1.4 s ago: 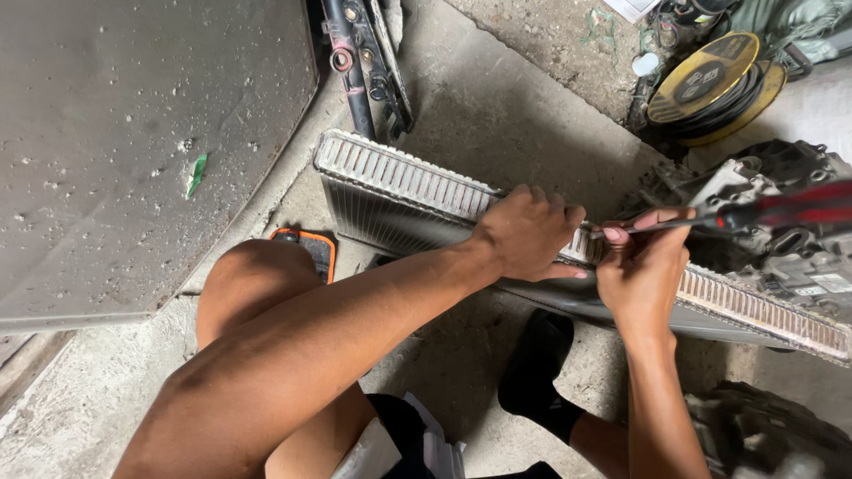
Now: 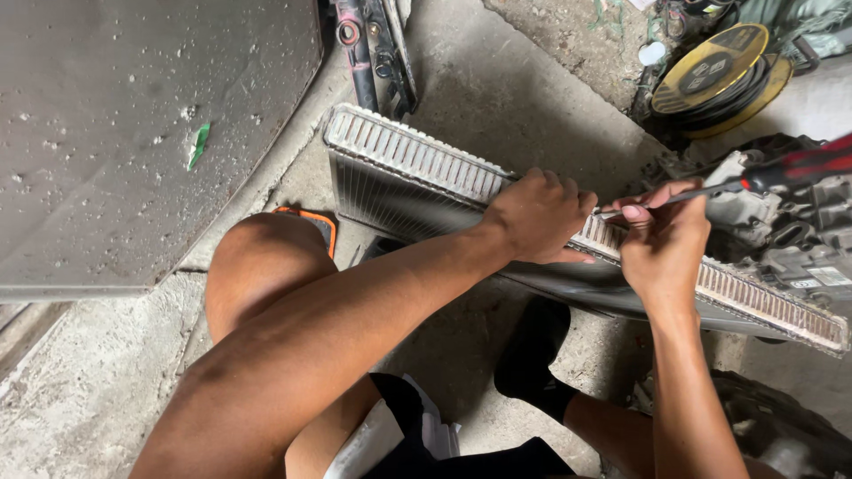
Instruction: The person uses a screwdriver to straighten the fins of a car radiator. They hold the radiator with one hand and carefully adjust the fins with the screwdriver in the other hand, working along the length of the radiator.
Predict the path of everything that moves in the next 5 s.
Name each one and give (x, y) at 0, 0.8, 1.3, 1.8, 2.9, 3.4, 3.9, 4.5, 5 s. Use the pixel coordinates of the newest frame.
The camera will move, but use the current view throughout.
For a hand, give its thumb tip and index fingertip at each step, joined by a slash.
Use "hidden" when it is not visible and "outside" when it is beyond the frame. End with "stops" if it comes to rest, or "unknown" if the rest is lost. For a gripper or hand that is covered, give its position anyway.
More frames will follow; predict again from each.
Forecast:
red and black screwdriver: (756, 181) (760, 194) (761, 189) (744, 180) (752, 199) (748, 215) (752, 193) (745, 190) (742, 174)
left hand: (589, 266)/(562, 201) (589, 262)/(562, 198) (588, 262)/(568, 195) (589, 263)/(565, 196) (585, 264)/(557, 198) (582, 262)/(562, 194) (582, 258)/(563, 192) (583, 256)/(565, 187) (584, 256)/(569, 184)
right hand: (637, 209)/(655, 203) (641, 218)/(659, 213) (636, 217)/(655, 213) (635, 222)/(651, 211) (630, 211)/(654, 217) (626, 213)/(650, 219) (623, 218)/(647, 219) (629, 201)/(650, 208) (627, 201)/(647, 205)

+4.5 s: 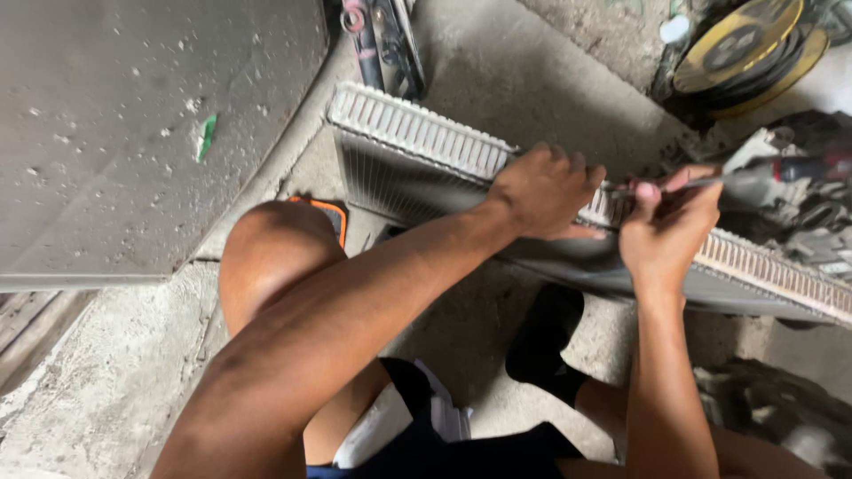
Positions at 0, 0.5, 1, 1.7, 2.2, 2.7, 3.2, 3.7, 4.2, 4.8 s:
red and black screwdriver: (769, 170) (766, 153) (737, 139) (823, 162) (747, 231) (708, 212) (684, 223) (672, 216) (664, 215) (668, 210)
car radiator: (583, 224) (585, 226) (588, 228) (585, 228) (582, 250) (574, 245) (584, 241) (567, 239) (573, 244) (568, 238)
left hand: (596, 242)/(577, 172) (597, 242)/(582, 168) (605, 245)/(583, 176) (598, 248)/(576, 181) (541, 269)/(520, 200) (526, 265)/(511, 197) (532, 254)/(526, 175) (525, 201)/(532, 189) (525, 137)/(526, 140) (498, 176)/(518, 175)
right hand: (645, 185)/(667, 192) (643, 184)/(664, 188) (643, 180)/(658, 180) (682, 175)/(708, 181) (623, 204)/(646, 209) (591, 203)/(613, 208) (571, 203)/(591, 206) (583, 196)/(602, 199) (564, 193)/(583, 197) (576, 187)/(593, 192)

